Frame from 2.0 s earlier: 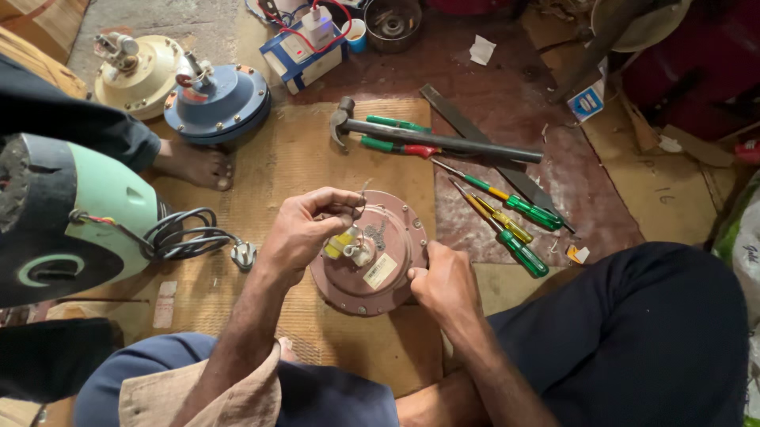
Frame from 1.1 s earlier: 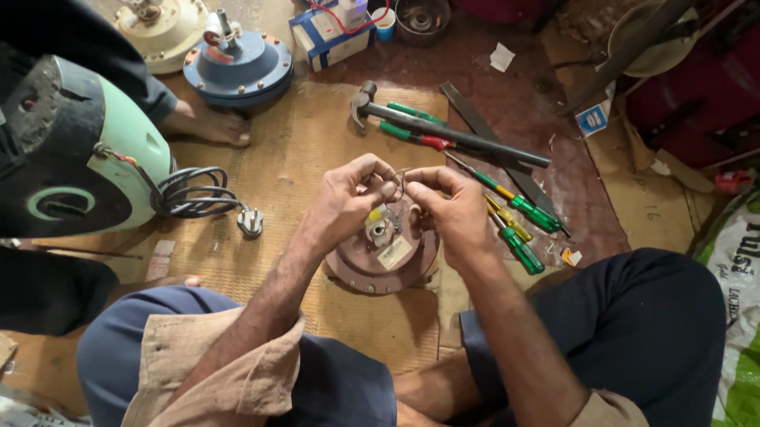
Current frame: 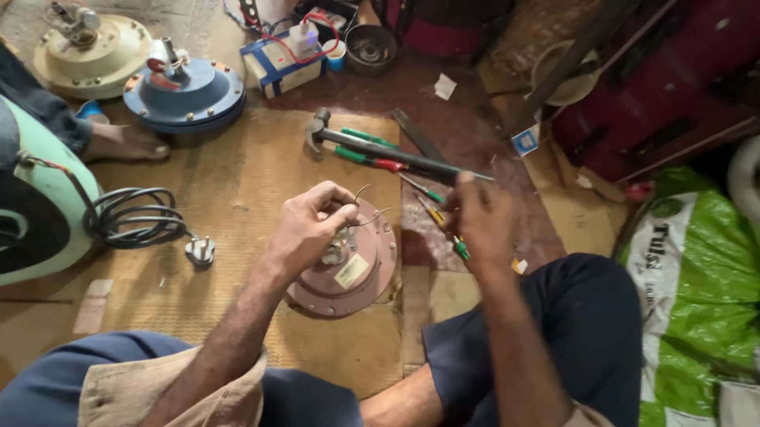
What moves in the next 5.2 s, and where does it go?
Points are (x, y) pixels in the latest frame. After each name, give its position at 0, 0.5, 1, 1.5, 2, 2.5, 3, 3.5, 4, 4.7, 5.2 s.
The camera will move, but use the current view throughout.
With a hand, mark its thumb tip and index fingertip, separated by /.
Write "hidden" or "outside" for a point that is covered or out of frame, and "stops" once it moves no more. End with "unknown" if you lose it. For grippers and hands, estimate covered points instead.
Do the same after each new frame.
green-handled screwdriver with yellow sleeve: (450, 236) (450, 236) (487, 213) (470, 207) (438, 198) (449, 203) (459, 203) (459, 200) (446, 204) (480, 208) (487, 206)
left hand: (354, 207)/(353, 204) (335, 208)/(331, 193) (284, 197)/(283, 217) (303, 204)/(303, 230) (302, 193)/(299, 221) (248, 188)/(298, 199) (291, 221)/(280, 222) (287, 217)/(289, 210) (290, 216)/(289, 209) (292, 218)/(281, 214) (275, 223)/(295, 210)
right hand: (464, 178)/(450, 206) (464, 266)/(476, 249) (504, 216)/(503, 207) (495, 195)/(498, 185) (450, 184)/(462, 173) (471, 186)/(481, 179) (482, 182)/(491, 176) (491, 181)/(497, 173) (483, 185)/(496, 176) (509, 189)/(516, 181) (517, 187)/(523, 182)

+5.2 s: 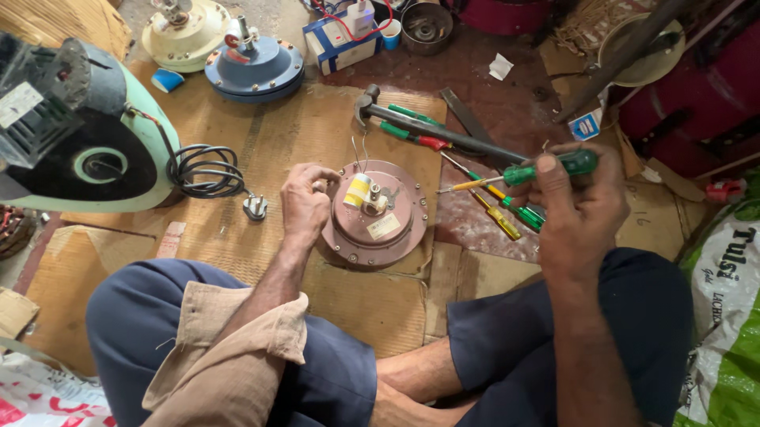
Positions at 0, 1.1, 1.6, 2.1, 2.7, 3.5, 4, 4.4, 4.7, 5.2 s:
green-handled screwdriver with yellow sleeve: (515, 176) (511, 177) (511, 178) (511, 178) (508, 178) (512, 177) (494, 175) (475, 184) (464, 192) (485, 194)
left hand: (317, 186)/(336, 176) (330, 182)/(330, 176) (330, 182)/(332, 175) (332, 181)/(333, 175) (330, 181)/(324, 180) (342, 172)/(333, 169) (362, 166)/(350, 158) (348, 162)/(353, 153) (332, 155)/(330, 173) (330, 173)/(332, 160)
right hand: (547, 155)/(556, 153) (543, 155)/(559, 155) (543, 155)/(554, 157) (543, 161)/(551, 165) (538, 157)/(550, 159) (544, 158)/(554, 161) (523, 156)/(534, 156) (498, 166)/(510, 165) (479, 170)/(493, 163) (512, 170)/(527, 169)

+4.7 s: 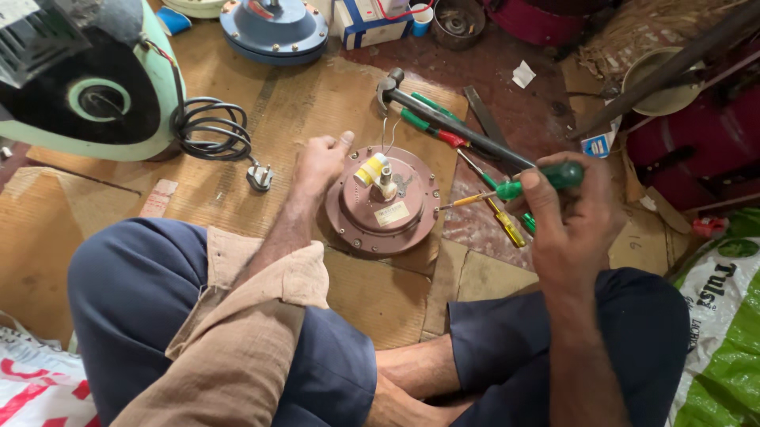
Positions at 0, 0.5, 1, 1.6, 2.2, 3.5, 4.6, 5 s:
green-handled screwdriver with yellow sleeve: (509, 191) (531, 196) (541, 195) (529, 196) (542, 189) (543, 179) (499, 182) (491, 182)
yellow and white capacitor with wires: (370, 170) (370, 170) (370, 179) (375, 197) (373, 171) (399, 161) stops
left hand: (351, 134)/(343, 153) (354, 152)/(357, 139) (384, 182)/(394, 168) (388, 178)/(388, 168) (354, 156)/(362, 138) (392, 177)/(395, 172) stops
right hand: (532, 171)/(546, 166) (567, 176)/(579, 177) (597, 172)/(606, 167) (577, 179)/(589, 177) (590, 184)/(599, 176) (583, 185)/(585, 176) (535, 178)/(535, 174) (517, 177)/(519, 172)

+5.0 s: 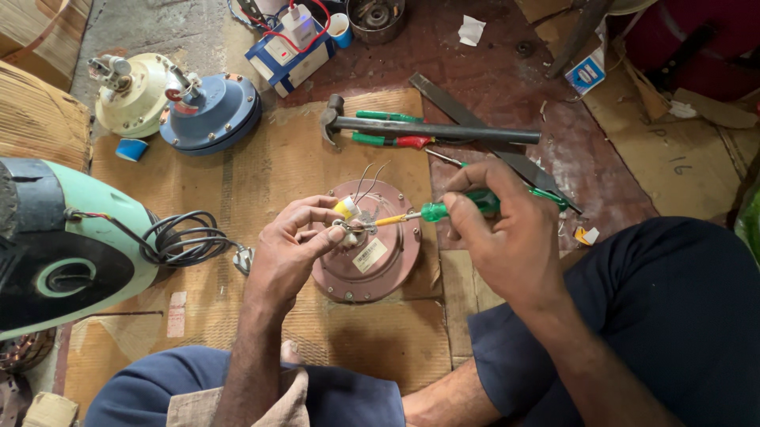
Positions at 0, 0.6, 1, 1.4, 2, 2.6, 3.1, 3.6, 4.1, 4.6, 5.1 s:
green-handled screwdriver with yellow sleeve: (427, 212) (440, 217) (480, 199) (468, 232) (447, 269) (442, 269) (438, 272) (428, 293) (420, 299) (416, 307) (411, 303)
yellow and white capacitor with wires: (344, 209) (344, 208) (328, 230) (342, 252) stops
right hand: (453, 196)/(455, 188) (470, 194)/(473, 187) (514, 173)/(518, 167) (514, 220)/(510, 212) (493, 277)/(487, 269) (489, 279)/(483, 270) (483, 277)/(469, 278) (457, 305)/(455, 324) (441, 324)/(439, 322) (437, 312)/(426, 336) (423, 310)/(420, 320)

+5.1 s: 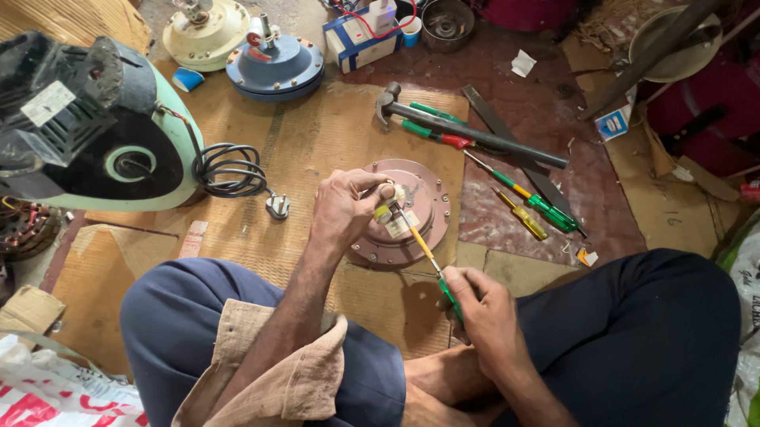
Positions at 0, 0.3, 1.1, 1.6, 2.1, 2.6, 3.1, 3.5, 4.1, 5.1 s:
green-handled screwdriver with yellow sleeve: (437, 270) (438, 269) (429, 283) (425, 282) (426, 283) (431, 280) (459, 285) (477, 253) (506, 225) (494, 177)
yellow and white capacitor with wires: (382, 211) (376, 203) (372, 198) (372, 198) (373, 199) (372, 198) (361, 216) (317, 159) (328, 163) (329, 165)
left hand: (391, 190)/(389, 181) (346, 200)/(348, 206) (377, 198)/(377, 197) (377, 198)/(376, 198) (376, 197)/(377, 197) (377, 198)/(376, 200) (359, 220)/(362, 211) (320, 153)/(316, 159) (344, 175)/(338, 182) (397, 187)/(368, 177)
right hand: (448, 277)/(441, 287) (441, 282)/(446, 277) (421, 288)/(428, 286) (414, 265)/(418, 275) (414, 255)/(411, 262) (417, 246)/(410, 257) (448, 249)/(439, 251) (474, 237)/(468, 227) (495, 259)/(494, 216) (501, 157)/(520, 150)

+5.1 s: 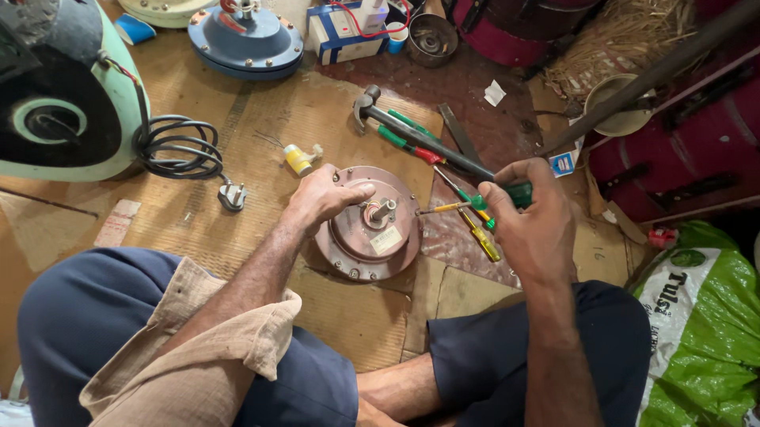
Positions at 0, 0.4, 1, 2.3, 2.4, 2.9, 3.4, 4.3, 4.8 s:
green-handled screwdriver with yellow sleeve: (476, 202) (472, 201) (473, 202) (459, 195) (462, 190) (464, 176) (461, 172) (451, 183) (451, 191)
left hand: (369, 194)/(337, 178) (369, 192)/(337, 178) (370, 192)/(338, 177) (371, 191)/(338, 178) (371, 190)/(337, 177) (371, 187)/(339, 182) (371, 187)/(336, 181) (341, 152)/(332, 184) (307, 145)/(319, 194)
right hand: (486, 183)/(504, 179) (481, 179)/(500, 180) (485, 177)/(502, 180) (457, 189)/(471, 180) (460, 167)/(473, 169) (523, 122)/(504, 157) (467, 135)/(464, 148) (453, 178)/(459, 163) (451, 176)/(461, 167)

